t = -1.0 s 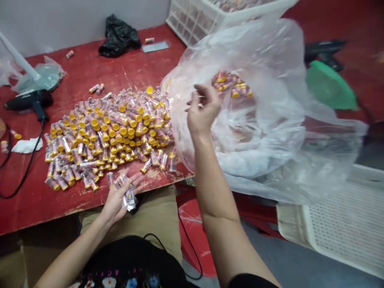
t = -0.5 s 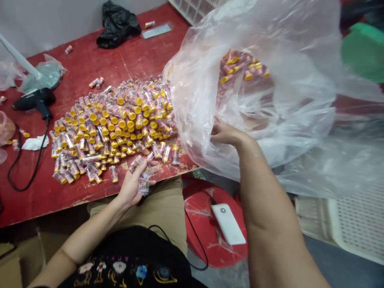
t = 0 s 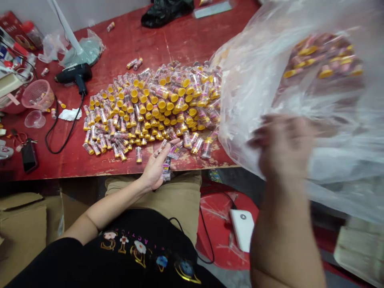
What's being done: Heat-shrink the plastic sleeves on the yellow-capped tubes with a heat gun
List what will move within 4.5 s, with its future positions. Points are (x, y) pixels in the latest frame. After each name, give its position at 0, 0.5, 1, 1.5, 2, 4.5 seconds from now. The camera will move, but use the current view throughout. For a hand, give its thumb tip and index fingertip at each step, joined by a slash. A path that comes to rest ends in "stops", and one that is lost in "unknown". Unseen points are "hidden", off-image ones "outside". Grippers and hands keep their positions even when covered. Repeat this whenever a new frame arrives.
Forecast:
bunch of printed plastic sleeves: (166, 162) (153, 168) (154, 169) (157, 170) (156, 171) (175, 143)
yellow-capped tube: hidden (184, 156) (191, 163) (195, 169) (175, 167) hidden
left hand: (173, 144)/(180, 140) (162, 150)/(157, 159) (164, 149)/(161, 154) (164, 148)/(164, 153) (166, 153)/(164, 151) (191, 125)/(182, 131)

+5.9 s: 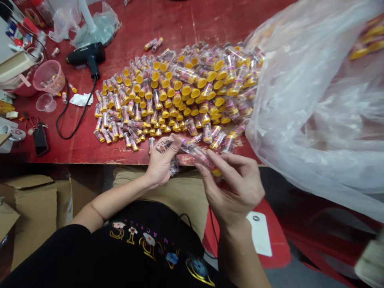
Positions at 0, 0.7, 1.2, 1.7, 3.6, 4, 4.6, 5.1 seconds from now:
bunch of printed plastic sleeves: (169, 155) (171, 154) (178, 158) (179, 158) (190, 148) (181, 158) (170, 162) (171, 163)
yellow-capped tube: (207, 162) (203, 158) (203, 153) (203, 151) hidden hidden hidden hidden
yellow-capped tube: hidden hidden hidden hidden outside (248, 154) (213, 161) (212, 166)
left hand: (186, 137)/(177, 143) (190, 137)/(177, 126) (206, 161)/(189, 133) (213, 166)/(193, 130) (215, 134)/(200, 139) (203, 142)/(195, 143) (186, 143)/(179, 147) (181, 138)/(177, 144)
right hand: (199, 167)/(210, 151) (202, 171)/(218, 161) (205, 166)/(215, 152) (208, 160)/(219, 154) outside/(380, 85) (224, 156)/(227, 153) (189, 151)/(190, 150) (201, 166)/(210, 159)

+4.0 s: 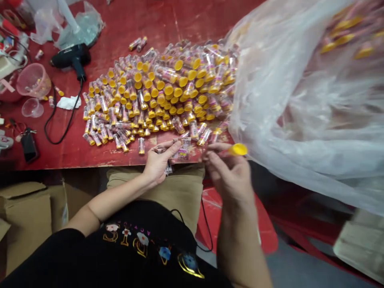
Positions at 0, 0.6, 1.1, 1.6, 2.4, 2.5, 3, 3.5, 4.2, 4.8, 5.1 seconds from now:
bunch of printed plastic sleeves: (167, 158) (157, 162) (158, 163) (157, 164) (156, 160) (156, 159) (156, 159) (157, 161) (157, 160) (163, 165) (161, 165)
yellow-capped tube: (228, 150) (196, 160) (195, 165) (192, 166) (185, 164) (186, 167) (183, 169) (184, 171) (184, 169) (184, 165) (182, 166)
left hand: (186, 142)/(180, 142) (170, 143)/(165, 147) (166, 139)/(163, 144) (167, 142)/(164, 150) (177, 152)/(168, 148) (176, 151)/(167, 147) (173, 146)/(168, 150) (169, 147)/(167, 149) (178, 157)/(173, 153) (187, 167)/(185, 162) (184, 166)/(178, 146)
right hand: (206, 154)/(210, 150) (174, 151)/(176, 150) (185, 165)/(194, 157) (197, 169)/(201, 160) (190, 178)/(194, 165) (191, 178)/(193, 168) (191, 179)/(191, 172) (194, 181)/(193, 174) (187, 177)/(193, 169) (189, 173)/(191, 163) (185, 175)/(189, 164)

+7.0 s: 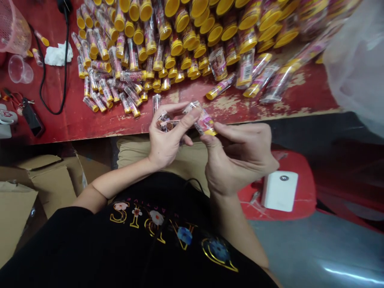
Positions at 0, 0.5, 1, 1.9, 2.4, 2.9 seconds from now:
bunch of printed plastic sleeves: (166, 124) (159, 123) (161, 126) (169, 129) (169, 130) (169, 132)
yellow-capped tube: (202, 120) (193, 122) (192, 126) (195, 124) (192, 128) (192, 134)
left hand: (199, 109)/(185, 101) (191, 109)/(181, 103) (191, 111)/(183, 105) (202, 119)/(182, 102) (200, 118)/(179, 106) (198, 121)/(176, 114)
right hand: (206, 133)/(215, 124) (200, 137)/(205, 132) (189, 144)/(201, 125) (200, 142)/(206, 132) (200, 141)/(204, 141) (209, 146)/(211, 137)

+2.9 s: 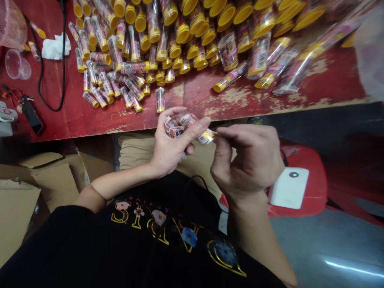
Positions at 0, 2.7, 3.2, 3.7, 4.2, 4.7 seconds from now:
bunch of printed plastic sleeves: (174, 128) (211, 112) (224, 110) (210, 109) (206, 105) (171, 110)
yellow-capped tube: hidden hidden hidden hidden (258, 99) (212, 109)
left hand: (207, 115)/(182, 108) (267, 70)/(218, 97) (291, 75)/(226, 103) (260, 81)/(212, 104) (251, 74)/(222, 91) (194, 75)/(178, 102)

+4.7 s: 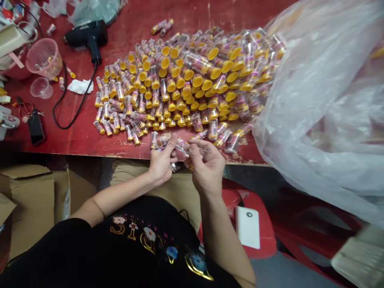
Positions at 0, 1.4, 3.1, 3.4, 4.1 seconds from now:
bunch of printed plastic sleeves: (168, 149) (179, 154) (187, 154) (177, 147) (173, 150)
yellow-capped tube: (193, 154) (200, 154) (224, 42) stops
left hand: (184, 133)/(172, 145) (214, 155)/(198, 157) (211, 141)/(194, 144) (203, 133)/(189, 135) (193, 130)/(185, 135)
right hand: (192, 146)/(191, 140) (205, 166)/(209, 156) unknown

